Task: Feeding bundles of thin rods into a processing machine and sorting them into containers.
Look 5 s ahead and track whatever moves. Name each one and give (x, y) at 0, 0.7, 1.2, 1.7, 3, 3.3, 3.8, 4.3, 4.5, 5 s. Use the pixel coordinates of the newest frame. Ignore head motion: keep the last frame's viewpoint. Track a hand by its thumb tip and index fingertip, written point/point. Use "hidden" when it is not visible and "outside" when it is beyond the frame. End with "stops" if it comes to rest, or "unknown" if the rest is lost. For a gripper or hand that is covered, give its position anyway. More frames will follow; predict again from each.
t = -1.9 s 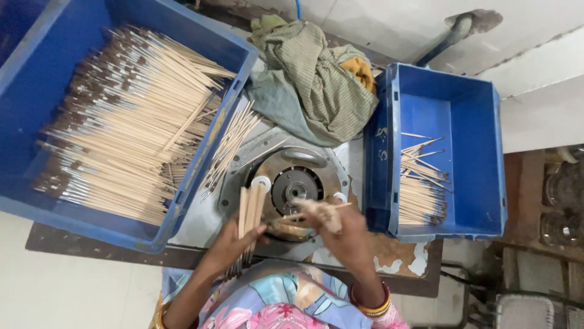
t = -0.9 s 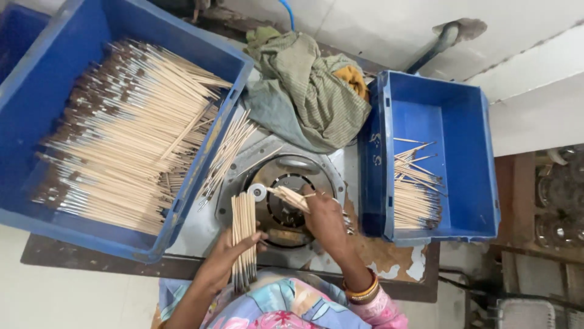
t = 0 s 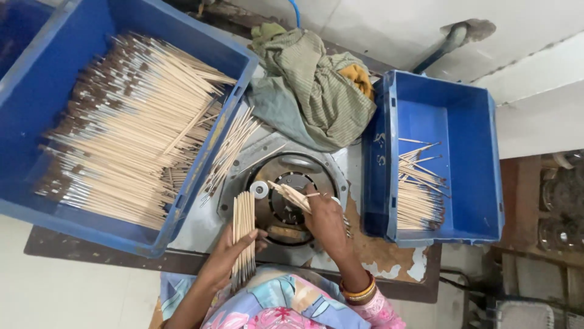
bundle of wooden paintbrushes: (243, 236) (244, 230) (243, 231) (258, 228) (167, 180) (129, 114) (121, 111) (99, 117) hidden hidden
small bunch of wooden paintbrushes: (299, 200) (306, 200) (316, 201) (314, 207) hidden hidden hidden hidden hidden hidden
left hand: (253, 233)/(253, 224) (257, 229)/(259, 223) (255, 233)/(256, 227) (273, 233)/(278, 226) (199, 184)/(193, 180) (151, 134)/(130, 129) (136, 139)/(119, 122) (105, 136)/(91, 120) (112, 169)/(131, 119) (108, 140)/(116, 111)
right hand: (306, 209)/(305, 186) (314, 202)/(317, 193) (300, 201)/(311, 193) (296, 214)/(296, 213) (387, 196)/(390, 188) (382, 183)/(386, 185) (392, 191)/(393, 193) (391, 185)/(393, 186) (389, 186)/(391, 186) (394, 191)/(398, 193)

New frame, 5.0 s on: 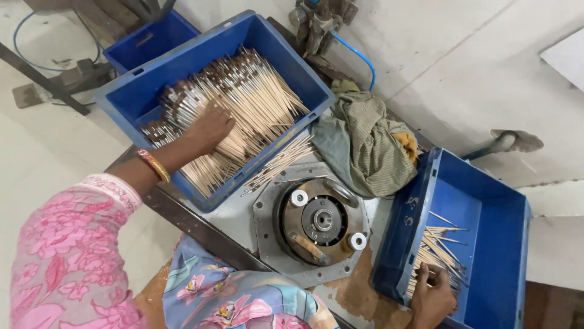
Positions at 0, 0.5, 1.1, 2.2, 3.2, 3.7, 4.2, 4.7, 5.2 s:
thick bundle of wooden paintbrushes: (219, 128) (199, 137) (196, 118) (278, 166) (253, 245) (266, 234) (249, 245) (269, 242) (255, 248)
small bunch of wooden paintbrushes: hidden hidden hidden (361, 220) (335, 221) (343, 240) (331, 225) (326, 250) (327, 222)
left hand: (214, 133)/(230, 116) (206, 149)/(211, 132) (211, 122)/(205, 109) (283, 144)/(281, 144) (267, 229)/(267, 222) (284, 230)/(282, 214) (263, 234)/(264, 228) (287, 246)/(286, 225) (272, 236)/(271, 231)
right hand: (423, 264)/(426, 269) (433, 266)/(436, 271) (433, 267)/(433, 273) (390, 241)/(377, 235) (326, 216)/(329, 218) (356, 240)/(351, 241) (329, 227)/(326, 227) (317, 258)/(319, 253) (325, 226)/(325, 222)

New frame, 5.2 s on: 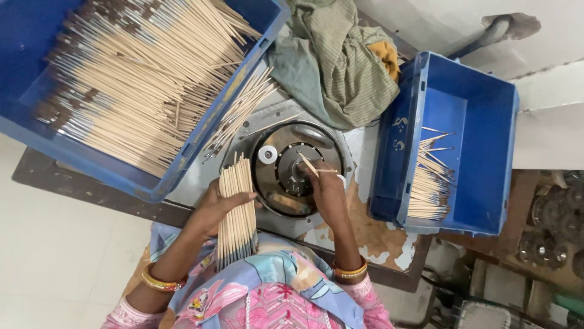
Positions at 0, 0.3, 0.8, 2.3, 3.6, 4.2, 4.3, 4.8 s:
thick bundle of wooden paintbrushes: (236, 212) (258, 213) (236, 211) (251, 212) (267, 202) (239, 210) stops
small bunch of wooden paintbrushes: (312, 168) (291, 207) (311, 168) (324, 166) (291, 199) (315, 169) (328, 172) (319, 164)
left hand: (252, 196)/(251, 188) (278, 216)/(280, 192) (248, 195)/(246, 185) (264, 186)/(260, 179) (284, 208)/(285, 184) (254, 198)/(250, 185) (262, 200)/(255, 184) (261, 188)/(258, 179)
right hand: (311, 172)/(310, 167) (297, 211)/(299, 203) (319, 179)/(317, 168) (340, 182)/(336, 166) (301, 205)/(303, 192) (322, 180)/(319, 167) (321, 182)/(320, 170) (333, 176)/(333, 166)

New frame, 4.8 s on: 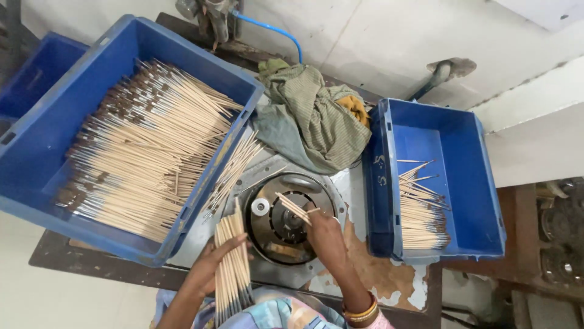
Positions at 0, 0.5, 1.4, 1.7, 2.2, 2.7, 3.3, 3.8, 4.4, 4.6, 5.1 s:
thick bundle of wooden paintbrushes: (232, 265) (248, 255) (241, 257) (226, 260) (239, 258) (230, 256) (231, 257) (243, 259) (236, 265) (244, 260) (225, 267)
small bunch of wooden paintbrushes: (297, 210) (274, 243) (320, 226) (293, 208) (314, 223) (298, 215) (295, 207) (300, 237) (302, 224) (288, 241) (292, 218)
left hand: (246, 240)/(244, 233) (266, 254)/(266, 231) (262, 245)/(256, 231) (235, 245)/(233, 236) (260, 249)/(258, 232) (245, 254)/(242, 241) (243, 247)/(244, 240) (264, 262)/(267, 243) (256, 258)/(249, 242) (266, 264)/(267, 242) (239, 259)/(230, 245)
right hand: (311, 219)/(309, 210) (279, 254)/(278, 242) (304, 244)/(302, 229) (304, 220)/(306, 203) (299, 245)/(298, 229) (297, 222)/(294, 213) (308, 221)/(307, 204) (289, 253)/(289, 240) (301, 231)/(293, 218) (286, 257)/(286, 245) (304, 225)/(303, 210)

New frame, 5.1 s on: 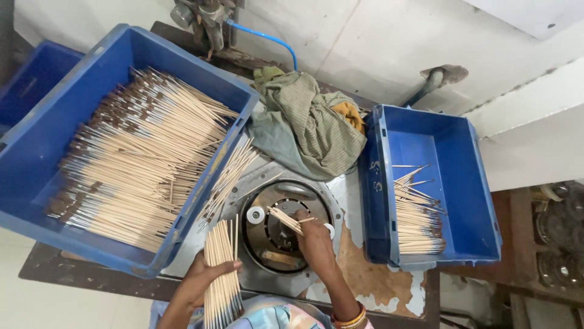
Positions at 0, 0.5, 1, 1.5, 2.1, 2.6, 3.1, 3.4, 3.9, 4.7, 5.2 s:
thick bundle of wooden paintbrushes: (222, 272) (234, 257) (227, 271) (230, 268) (240, 260) (225, 248) (232, 263) (237, 263) (230, 263) (248, 264) (234, 256)
small bunch of wooden paintbrushes: (288, 221) (327, 221) (306, 224) (290, 223) (319, 229) (347, 225) (300, 218) (301, 240) (294, 218) (285, 231) (339, 234)
left hand: (235, 264)/(227, 250) (255, 255)/(250, 241) (245, 262)/(240, 247) (238, 245)/(240, 240) (261, 255)/(256, 237) (243, 241)/(237, 235) (246, 260)/(242, 251) (259, 258)/(254, 238) (243, 258)/(241, 249) (267, 264)/(267, 246) (253, 252)/(248, 241)
right hand: (301, 227)/(299, 212) (316, 231)/(319, 230) (296, 230)/(292, 217) (305, 234)/(300, 213) (300, 249)/(296, 235) (317, 231)/(320, 223) (295, 228)/(294, 214) (286, 255)/(290, 244) (302, 229)/(299, 216) (276, 250)/(287, 224) (328, 238)/(321, 229)

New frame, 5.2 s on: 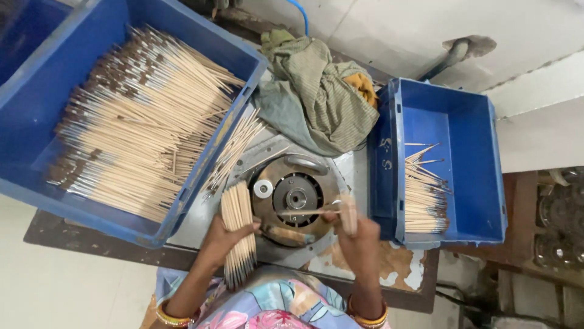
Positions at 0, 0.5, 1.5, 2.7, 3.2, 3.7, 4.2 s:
thick bundle of wooden paintbrushes: (237, 230) (229, 248) (226, 243) (240, 229) (242, 240) (238, 245) (251, 240)
small bunch of wooden paintbrushes: (348, 216) (297, 201) (294, 195) (331, 207) (311, 205) (297, 201) (289, 233)
left hand: (257, 228)/(252, 217) (241, 238)/(241, 229) (239, 235)/(237, 228) (260, 235)/(255, 221) (261, 236)/(257, 221) (249, 229)/(250, 223) (271, 245)/(270, 221)
right hand: (336, 220)/(329, 210) (306, 211)/(305, 195) (299, 203)/(295, 193) (316, 208)/(315, 205) (301, 208)/(301, 199) (309, 209)/(307, 196) (292, 241)/(292, 226)

